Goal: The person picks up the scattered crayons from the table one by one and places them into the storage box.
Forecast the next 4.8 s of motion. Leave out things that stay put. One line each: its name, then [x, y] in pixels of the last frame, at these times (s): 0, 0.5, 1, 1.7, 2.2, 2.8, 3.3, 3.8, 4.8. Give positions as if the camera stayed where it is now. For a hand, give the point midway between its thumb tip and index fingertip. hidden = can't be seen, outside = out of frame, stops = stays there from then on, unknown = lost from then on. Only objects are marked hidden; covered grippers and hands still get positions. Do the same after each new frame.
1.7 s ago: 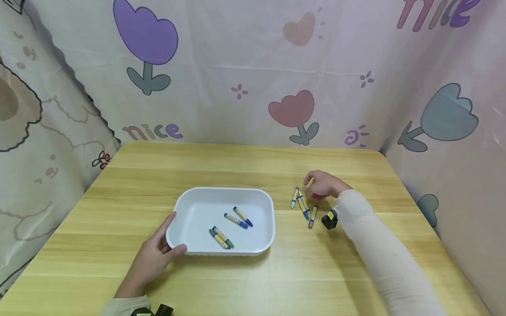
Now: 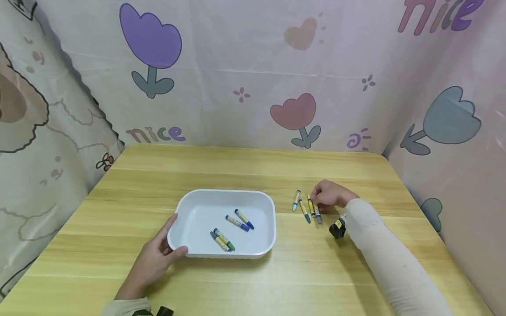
gray crayon with yellow wrapper: [317, 213] [314, 208] [307, 204] [296, 196] [290, 192] [280, 196] [268, 202] [259, 208] [230, 225]
right hand: [310, 204] [305, 197] [298, 193] [285, 184] [278, 183] [266, 185] [254, 189] [243, 195] [229, 204]

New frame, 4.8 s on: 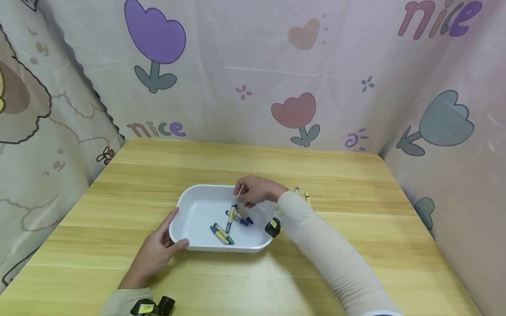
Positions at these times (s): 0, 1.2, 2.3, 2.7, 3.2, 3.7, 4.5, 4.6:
black crayon with yellow wrapper: [308, 199] [308, 199] [310, 202] [309, 201] [305, 196] [294, 187] [279, 186] [276, 186]
right hand: [230, 200] [291, 185] [303, 198] [304, 196] [299, 188] [287, 182] [269, 180] [267, 180]

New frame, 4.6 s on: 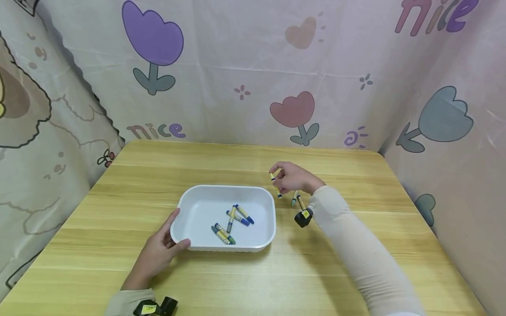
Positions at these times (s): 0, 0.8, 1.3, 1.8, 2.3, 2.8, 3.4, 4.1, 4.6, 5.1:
black crayon with yellow wrapper: [276, 185] [260, 190] [251, 195] [242, 203] [234, 207] [223, 227] stops
light teal crayon with yellow wrapper: [294, 199] [294, 199] [294, 199] [294, 199] [294, 199] [294, 199] [294, 199] [294, 197] [294, 193] [287, 188]
right hand: [267, 180] [249, 184] [238, 191] [228, 198] [222, 205] [236, 190] [275, 184] [290, 191] [289, 187] [279, 179]

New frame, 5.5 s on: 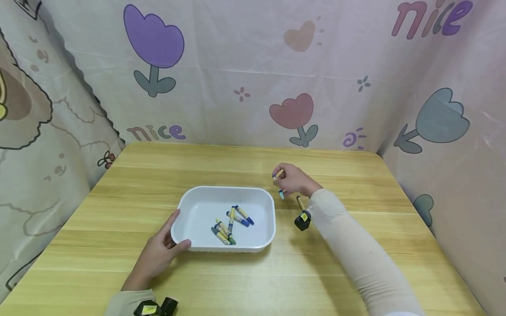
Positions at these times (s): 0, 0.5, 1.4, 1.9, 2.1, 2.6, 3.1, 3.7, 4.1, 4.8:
light teal crayon with yellow wrapper: [279, 188] [266, 189] [248, 195] [243, 201] [241, 203] [235, 230] stops
right hand: [267, 180] [255, 183] [235, 192] [230, 200] [229, 202] [233, 197] [249, 188] [277, 187] [292, 194] [292, 201]

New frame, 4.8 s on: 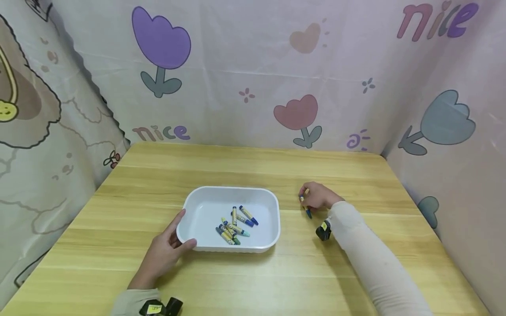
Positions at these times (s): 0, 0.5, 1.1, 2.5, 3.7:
blue crayon with yellow wrapper: [306, 207] [297, 200] [285, 193] [258, 199] [250, 216]
right hand: [296, 202] [289, 194] [277, 187] [246, 193] [244, 193]

